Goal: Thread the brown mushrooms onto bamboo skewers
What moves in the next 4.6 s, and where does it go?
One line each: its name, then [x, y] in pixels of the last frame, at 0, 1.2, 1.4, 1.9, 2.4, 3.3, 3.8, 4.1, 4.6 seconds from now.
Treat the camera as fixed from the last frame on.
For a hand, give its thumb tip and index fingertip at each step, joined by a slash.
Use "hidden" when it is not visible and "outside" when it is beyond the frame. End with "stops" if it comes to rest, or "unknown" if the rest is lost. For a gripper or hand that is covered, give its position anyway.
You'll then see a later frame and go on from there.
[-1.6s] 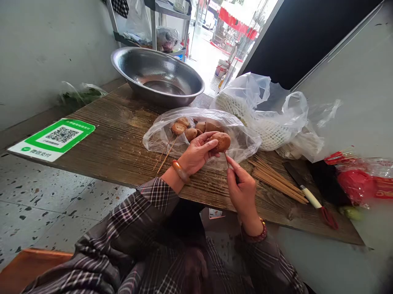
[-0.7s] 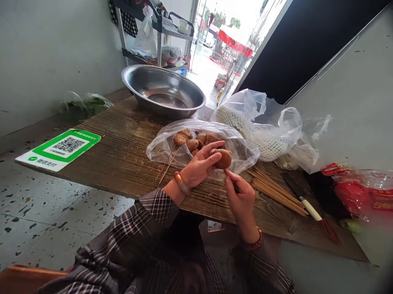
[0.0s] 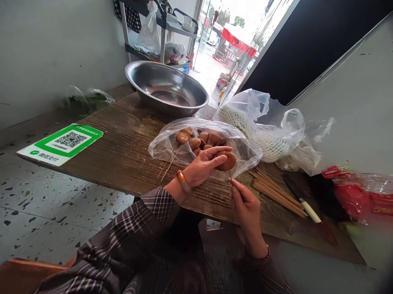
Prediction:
large reddish-brown mushroom: [226, 161] [223, 162] [222, 161] [224, 160] [219, 160] [220, 167] [216, 157] stops
bamboo skewer: [231, 178] [227, 179] [227, 178] [225, 176] [220, 196] [221, 189] [222, 186] [217, 173] [217, 174]
bamboo skewer: hidden hidden hidden hidden hidden [259, 161] [235, 171] [220, 175] [221, 175]
left hand: [228, 158]/[233, 150] [228, 156]/[231, 153] [229, 156]/[231, 155] [229, 154]/[230, 149] [229, 156]/[229, 155] [233, 167]/[232, 166] [215, 142]/[225, 150] [213, 142]/[224, 149] [212, 144]/[223, 149]
right hand: [233, 188]/[227, 180] [226, 181]/[221, 175] [226, 178]/[220, 177] [226, 172]/[220, 174] [264, 171]/[259, 167] [264, 165]/[262, 164] [241, 175]/[237, 172] [221, 182]/[213, 173] [221, 184]/[214, 175]

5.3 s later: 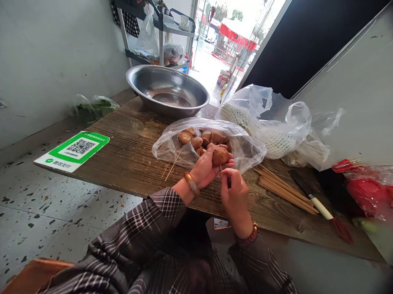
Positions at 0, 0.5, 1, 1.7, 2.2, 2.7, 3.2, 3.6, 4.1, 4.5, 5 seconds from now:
large reddish-brown mushroom: [220, 156] [221, 154] [219, 155] [221, 158] [218, 155] [221, 158] [223, 157] [226, 159] [247, 170] [245, 171] [241, 172]
bamboo skewer: [221, 171] [223, 174] [225, 177] [224, 177] [223, 177] [228, 194] [224, 183] [230, 200] [243, 207] [243, 212] [240, 198]
bamboo skewer: [223, 172] [227, 173] [230, 175] [229, 176] [226, 173] [232, 194] [228, 184] [233, 201] [245, 208] [244, 213] [242, 198]
left hand: [215, 141]/[226, 148] [228, 151]/[230, 148] [229, 152]/[227, 147] [232, 157]/[231, 153] [228, 153]/[226, 148] [231, 155]/[231, 152] [233, 156]/[231, 154] [236, 158]/[231, 154] [212, 150]/[208, 147] [210, 163]/[210, 161] [224, 142]/[220, 144]
right hand: [225, 175]/[220, 174] [224, 170]/[221, 170] [230, 184]/[226, 180] [230, 180]/[222, 175] [229, 179]/[223, 171] [223, 180]/[220, 185] [220, 178]/[219, 184] [222, 175]/[218, 179] [245, 183]/[236, 182] [243, 184]/[235, 183] [241, 186]/[232, 184]

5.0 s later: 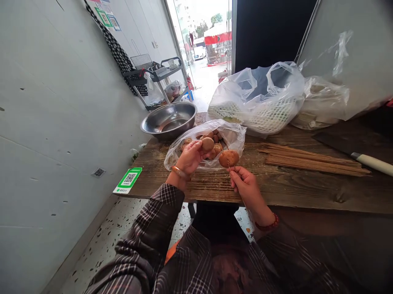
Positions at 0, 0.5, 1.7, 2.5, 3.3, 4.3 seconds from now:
small brown mushroom: [207, 145] [215, 142] [217, 144] [219, 147] stops
bamboo skewer: [234, 181] [236, 187] [232, 180] [237, 183] [234, 185] [235, 190]
left hand: [203, 141]/[204, 143] [211, 138]/[211, 135] [209, 139]/[211, 137] [209, 139]/[214, 137] [213, 141]/[218, 145] [213, 144]/[222, 147]

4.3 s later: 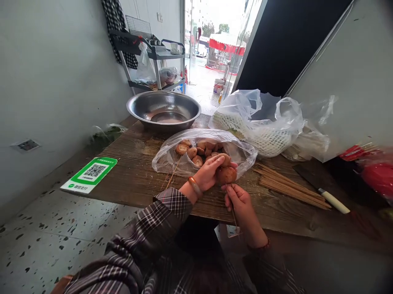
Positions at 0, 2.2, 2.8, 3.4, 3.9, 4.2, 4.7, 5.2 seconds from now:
large reddish-brown mushroom: [226, 175] [182, 145] stops
small brown mushroom: [223, 161] [186, 139] stops
bamboo skewer: [232, 207] [172, 169] stops
bamboo skewer: [234, 207] [166, 168] stops
bamboo skewer: hidden hidden hidden [255, 164] [260, 159] [264, 160] [223, 160] [232, 151]
left hand: [227, 156]/[230, 161] [232, 165]/[232, 164] [238, 164]/[234, 159] [235, 165]/[234, 161] [227, 164]/[226, 160] [237, 172]/[237, 162] [205, 148]/[205, 141] [209, 133]/[208, 132]
right hand: [227, 185]/[222, 190] [225, 163]/[218, 160] [268, 163]/[264, 161] [257, 164]/[255, 164] [263, 158]/[259, 157] [268, 163]/[263, 158] [225, 160]/[217, 160] [233, 152]/[228, 153]

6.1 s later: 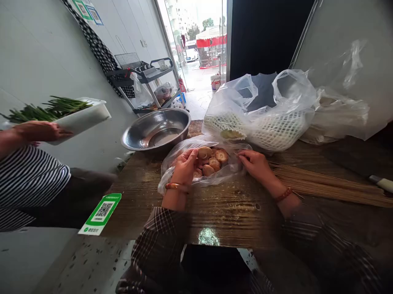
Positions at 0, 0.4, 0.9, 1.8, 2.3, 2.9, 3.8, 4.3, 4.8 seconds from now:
pale brown mushroom: hidden [210, 155] [211, 157] [213, 158] [216, 159] [217, 159] [218, 159] [204, 154] [208, 158]
bamboo skewer: [237, 154] [229, 162] [225, 167] [224, 166] [224, 167] [225, 167] [248, 194] [221, 169] [222, 168]
left hand: [198, 149]/[203, 152] [205, 150]/[212, 149] [210, 153]/[214, 152] [212, 155]/[215, 149] [214, 155]/[216, 150] [216, 155]/[218, 151] [216, 157]/[216, 145] [204, 153]/[206, 146] [208, 154]/[210, 149]
right hand: [239, 156]/[235, 158] [234, 163]/[228, 164] [232, 168]/[225, 166] [226, 169]/[218, 167] [226, 170]/[218, 168] [226, 170]/[220, 168] [225, 167]/[225, 174] [222, 173]/[217, 170] [226, 173]/[218, 168]

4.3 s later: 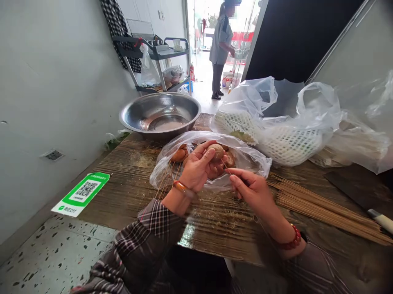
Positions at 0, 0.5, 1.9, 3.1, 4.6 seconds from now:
pale brown mushroom: [216, 153] [219, 157] [222, 162] [223, 164] [226, 162]
bamboo skewer: [228, 171] [230, 171] [246, 205] [246, 206] [231, 176]
left hand: [218, 151]/[218, 143] [222, 154]/[222, 148] [226, 156]/[229, 153] [230, 159]/[231, 160] [226, 152]/[232, 151]
right hand: [229, 177]/[223, 171] [234, 178]/[226, 171] [229, 173]/[224, 175] [230, 174]/[225, 181] [231, 169]/[223, 175]

